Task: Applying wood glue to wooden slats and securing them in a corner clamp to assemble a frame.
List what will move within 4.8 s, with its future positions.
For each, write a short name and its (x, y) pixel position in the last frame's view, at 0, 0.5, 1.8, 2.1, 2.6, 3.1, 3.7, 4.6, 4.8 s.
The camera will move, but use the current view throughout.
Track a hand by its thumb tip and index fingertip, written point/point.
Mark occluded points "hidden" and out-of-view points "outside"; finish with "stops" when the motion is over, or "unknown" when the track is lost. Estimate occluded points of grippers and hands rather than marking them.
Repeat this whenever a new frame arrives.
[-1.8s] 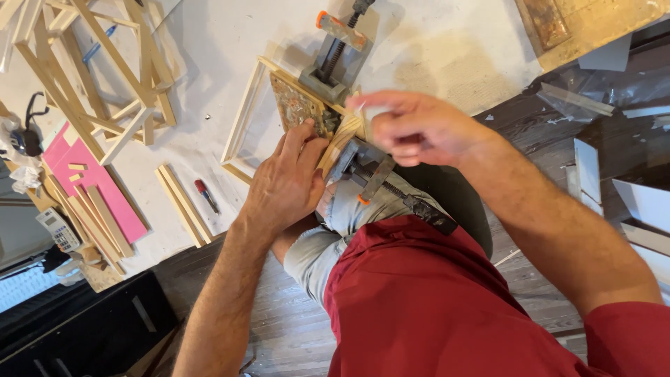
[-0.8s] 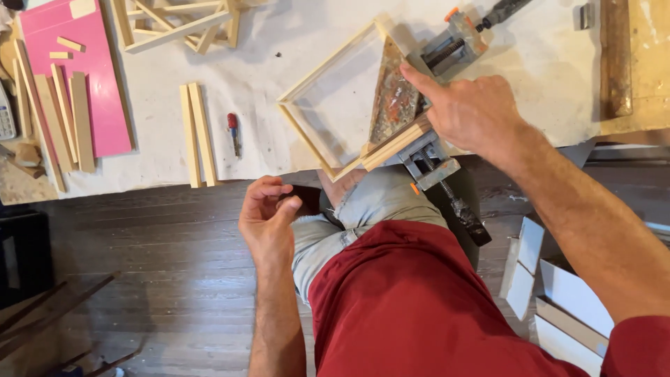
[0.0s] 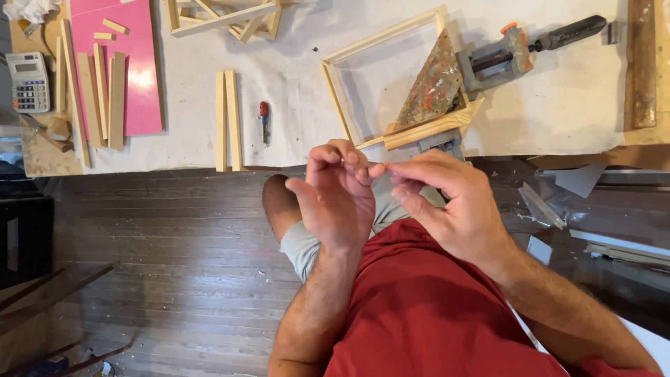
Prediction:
rectangular wooden frame: (392, 79) (392, 79) (448, 84) (431, 78) (390, 70) (384, 65) stops
gray metal corner clamp: (461, 99) (461, 99) (450, 161) (440, 155) (431, 121) (431, 109) (438, 102) stops
paint-spattered triangular block: (432, 87) (432, 87) (452, 134) (438, 125) (416, 95) (411, 86) (417, 77) stops
mitered wooden spacer block: (429, 128) (429, 128) (407, 143) (402, 144) (392, 129) (396, 122) (397, 115) stops
small gray strip of nails: (610, 32) (610, 32) (610, 32) (610, 32) (610, 32) (610, 32) (607, 61) (589, 70) (589, 70)
left hand: (290, 183)/(338, 162) (396, 187)/(388, 174) (368, 207)/(376, 202) (378, 215)/(381, 213) (402, 215)/(394, 213) (414, 206)/(410, 200) (311, 110)/(315, 108) (393, 141)/(393, 141) (417, 165)/(421, 170)
right hand: (394, 191)/(388, 168) (455, 144)/(460, 111) (508, 194)/(524, 207) (521, 191)/(538, 173) outside (603, 49)/(623, 37) (600, 61)/(607, 53) (452, 155)/(454, 143) (426, 162)/(425, 156)

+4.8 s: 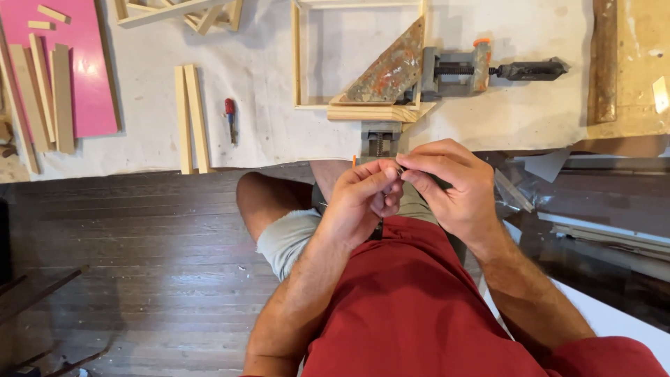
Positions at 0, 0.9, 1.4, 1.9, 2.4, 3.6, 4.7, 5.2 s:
wooden-handled hammer: (604, 54) (604, 54) (604, 54) (604, 54) (604, 54) (604, 54) (574, 56) (464, 112)
left hand: (393, 169)/(397, 174) (395, 194)/(406, 190) (410, 184)/(407, 184) (421, 166)/(425, 165) (407, 102)/(407, 106) (400, 92)/(406, 97) (405, 107)/(408, 112) (406, 111)/(409, 112)
right hand: (402, 168)/(400, 162) (411, 197)/(407, 188) (415, 190)/(412, 190) (427, 171)/(426, 173) (460, 130)/(464, 112) (457, 130)/(463, 117) (641, 123)/(614, 162) (486, 203)/(487, 162)

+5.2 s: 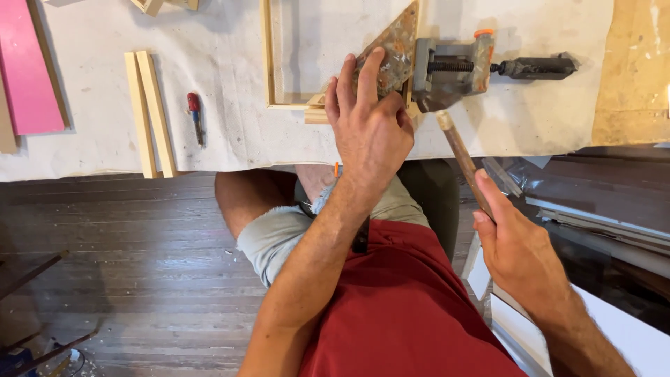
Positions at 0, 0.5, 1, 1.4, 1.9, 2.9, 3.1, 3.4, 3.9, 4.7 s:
wooden-handled hammer: (461, 155) (457, 149) (514, 167) (516, 175) (466, 174) (468, 177) (447, 181) (513, 176) (503, 173) (669, 60)
left hand: (394, 114)/(397, 116) (398, 110)/(398, 114) (393, 125)/(356, 60) (377, 103)/(357, 48) (381, 101)/(362, 42) (378, 102)/(363, 43) (381, 99)/(362, 43) (377, 99)/(361, 43) (378, 100)/(361, 44) (370, 177)/(341, 188)
right hand: (478, 221)/(480, 176) (474, 216)/(479, 172) (495, 238)/(510, 205) (517, 249)/(530, 212) (494, 240)/(503, 209) (480, 240)/(491, 212) (472, 236)/(477, 201) (504, 249)/(505, 254) (510, 249)/(530, 229) (634, 95)/outside

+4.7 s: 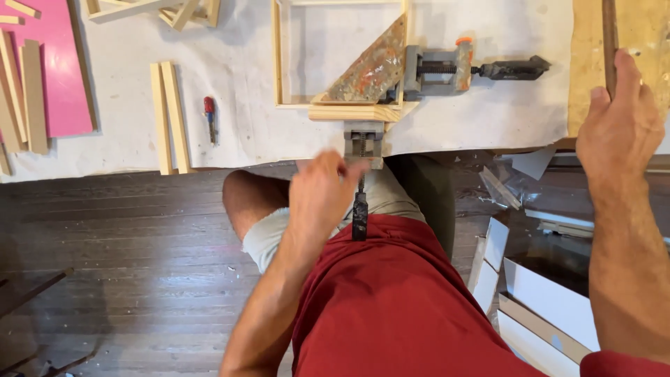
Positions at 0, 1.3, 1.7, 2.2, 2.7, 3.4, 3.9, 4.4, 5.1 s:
rectangular wooden frame: (340, 52) (361, 68) (363, 66) (348, 54) (348, 54) (348, 54) (348, 54) (348, 54) (346, 47)
gray metal corner clamp: (393, 96) (377, 135) (378, 134) (366, 120) (369, 120) (368, 120) (366, 120) (365, 111) (368, 106)
paint-spattered triangular block: (372, 71) (376, 100) (379, 99) (367, 83) (367, 83) (367, 83) (363, 86) (512, 1) (485, 66)
mitered wooden spacer block: (354, 112) (332, 126) (335, 123) (327, 118) stops
wooden-handled hammer: (609, 42) (556, 58) stops
left hand: (367, 163)/(342, 176) (318, 216)/(316, 205) (298, 223)/(287, 212) (283, 209)/(289, 209) (297, 219)/(278, 206) (354, 154)/(305, 112) (352, 149)/(324, 116) (349, 150)/(320, 113) (341, 94)/(322, 101)
right hand: (599, 88)/(625, 52) (457, 166)/(478, 154) (507, 161)/(481, 189) (473, 159)/(489, 153) (481, 155)/(491, 150) (383, 136)/(411, 73) (370, 127)/(389, 52) (472, 27)/outside (417, 120)/(437, 90)

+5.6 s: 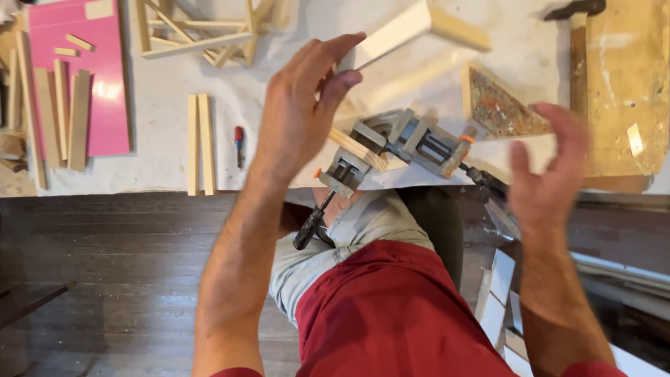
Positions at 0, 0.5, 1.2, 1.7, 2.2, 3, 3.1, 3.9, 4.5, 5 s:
rectangular wooden frame: (403, 42) (456, 216) (452, 288) (435, 323) (417, 360) (465, 254) (465, 256) (464, 255) (452, 254) (442, 236)
left hand: (355, 73)/(355, 40) (409, 205)/(422, 187) (379, 333)/(395, 291) unknown
right hand: (518, 141)/(541, 108) (440, 201)/(461, 137) (500, 313)/(481, 276) unknown

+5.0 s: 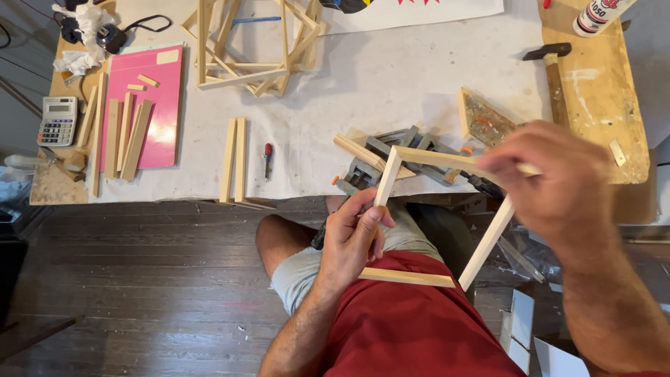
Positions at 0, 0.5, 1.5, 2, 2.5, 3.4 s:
rectangular wooden frame: (442, 218) (444, 226) (242, 193) (216, 107) (325, 99) (209, 167)
left hand: (375, 209)/(385, 193) (388, 219)/(398, 205) (197, 217)/(214, 191) (232, 170)/(219, 160) (367, 150)/(387, 129) (240, 174)/(239, 148)
right hand: (478, 156)/(482, 152) (437, 143)/(434, 127) (464, 188)/(453, 180) (457, 200)/(455, 203) (471, 202)/(465, 204) (452, 194)/(466, 173)

